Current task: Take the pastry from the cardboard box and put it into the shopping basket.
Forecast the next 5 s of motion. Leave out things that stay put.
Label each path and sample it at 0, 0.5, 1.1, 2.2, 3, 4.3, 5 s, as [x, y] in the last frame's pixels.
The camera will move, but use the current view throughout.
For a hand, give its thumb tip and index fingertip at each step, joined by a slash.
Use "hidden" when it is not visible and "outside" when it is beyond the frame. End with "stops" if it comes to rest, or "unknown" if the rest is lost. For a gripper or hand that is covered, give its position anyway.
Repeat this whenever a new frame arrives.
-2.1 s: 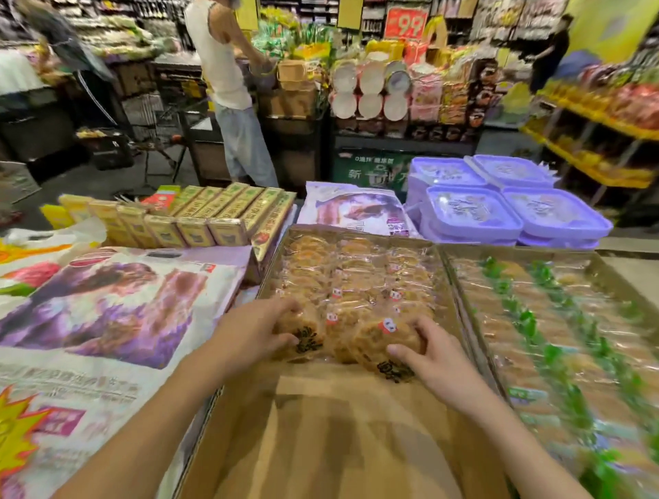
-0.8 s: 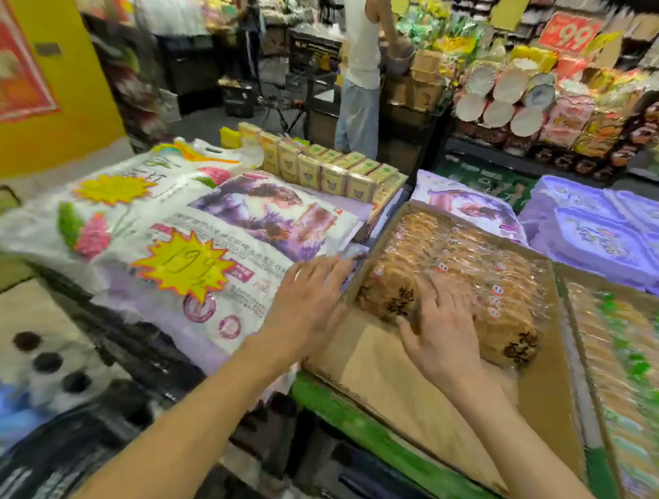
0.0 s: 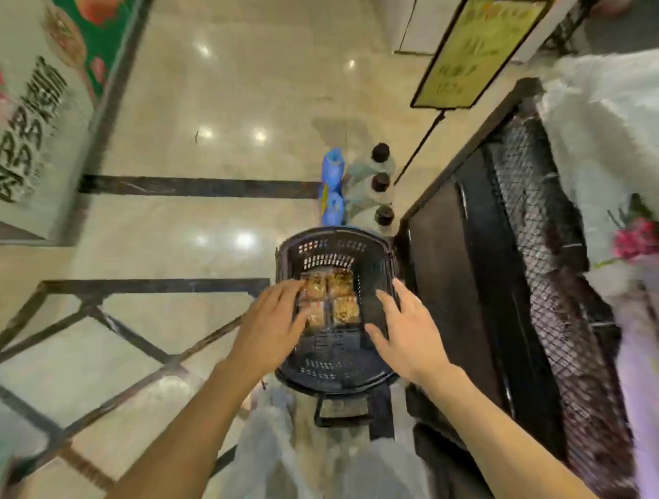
wrapped round pastry: [313, 314] [313, 314] [315, 317] [580, 235] outside outside hidden
wrapped round pastry: [345, 310] [345, 310] [343, 314] outside hidden outside hidden
left hand: [309, 305]/[300, 279] [320, 317]/[305, 313] [326, 318]/[308, 320] [622, 230]/[589, 192] outside outside outside/[402, 443]
right hand: [366, 321]/[379, 287] [342, 315]/[357, 309] [337, 318]/[353, 311] outside unknown

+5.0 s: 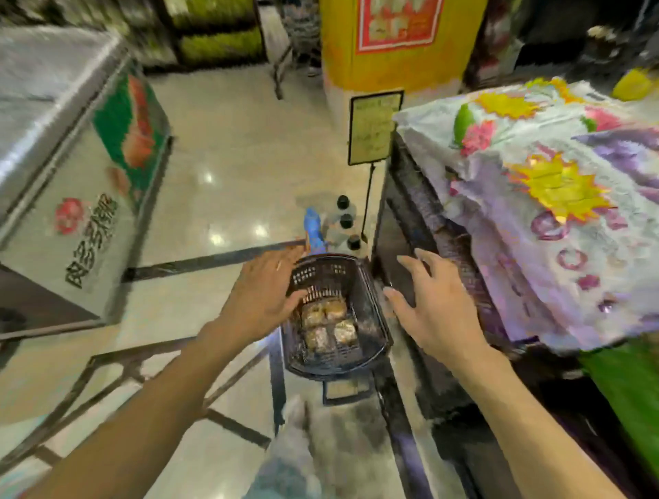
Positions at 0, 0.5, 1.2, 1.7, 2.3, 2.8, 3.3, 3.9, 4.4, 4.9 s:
wrapped round pastry: [317, 337] [317, 337] [314, 336] [317, 339] [315, 269] [473, 148] outside outside outside outside
wrapped round pastry: [345, 331] [345, 331] [339, 329] [338, 332] [344, 264] [566, 187] outside outside outside outside
left hand: [305, 292]/[301, 249] [289, 289]/[287, 274] [320, 334]/[312, 340] [322, 339]/[314, 340] [321, 271]/[310, 263] [477, 161]/[472, 123] outside outside outside outside
right hand: [389, 288]/[405, 261] [310, 288]/[327, 279] [338, 331]/[351, 326] [333, 333]/[351, 328] [343, 268]/[352, 264] [564, 198]/[609, 180] outside outside outside outside

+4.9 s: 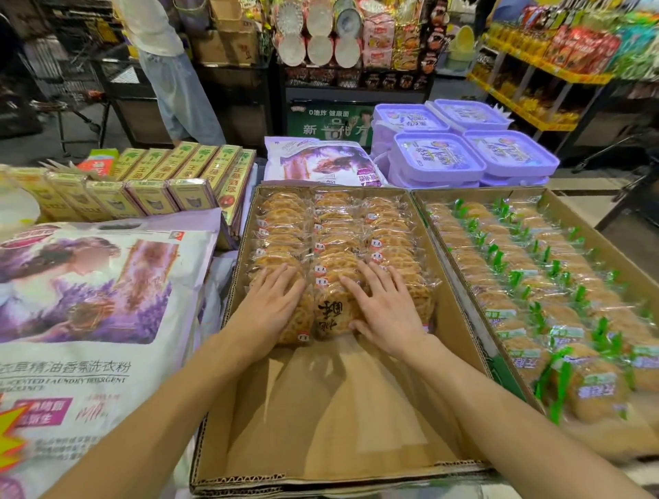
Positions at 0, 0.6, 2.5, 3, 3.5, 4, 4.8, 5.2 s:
left hand: [278, 312]/[303, 274] [257, 359]/[248, 301] outside outside outside outside unknown
right hand: [348, 324]/[344, 273] [392, 327]/[397, 274] outside outside outside outside unknown

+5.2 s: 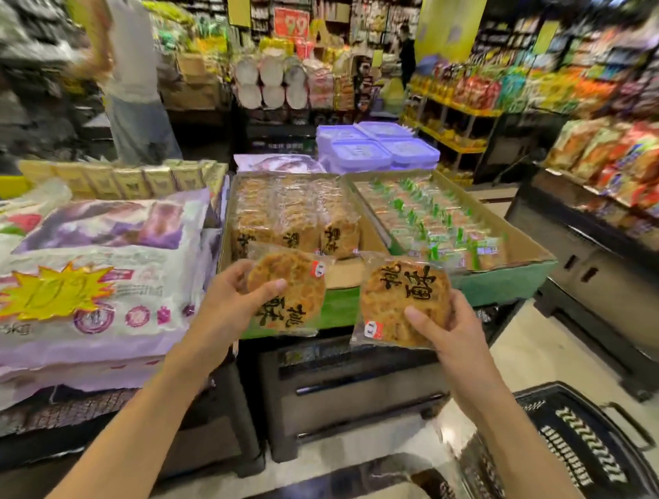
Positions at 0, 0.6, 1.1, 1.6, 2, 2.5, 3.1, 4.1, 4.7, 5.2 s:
wrapped round pastry: [286, 289] [272, 248] [263, 245] [255, 248] stops
wrapped round pastry: [404, 301] [346, 233] [338, 243] [343, 240] stops
left hand: [286, 284]/[277, 274] [276, 252]/[269, 231] [266, 268]/[269, 222] [257, 266]/[265, 221] [260, 268]/[242, 232] outside outside outside outside outside
right hand: [406, 311]/[418, 288] [352, 232]/[354, 218] [344, 242]/[327, 214] [336, 246]/[323, 204] [296, 255]/[291, 230] outside outside outside outside outside

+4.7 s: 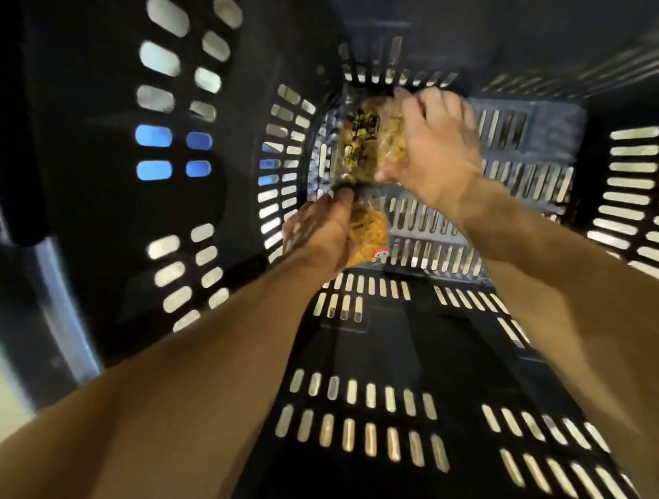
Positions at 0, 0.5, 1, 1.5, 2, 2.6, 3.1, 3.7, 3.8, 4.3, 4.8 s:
wrapped round pastry: [360, 230] [349, 214] hidden hidden hidden hidden hidden hidden hidden hidden hidden
wrapped round pastry: [373, 139] [427, 178] hidden hidden hidden hidden hidden hidden hidden hidden hidden
left hand: [351, 222]/[349, 208] [350, 221]/[334, 196] unknown
right hand: [375, 171]/[404, 102] [420, 204]/[458, 162] unknown

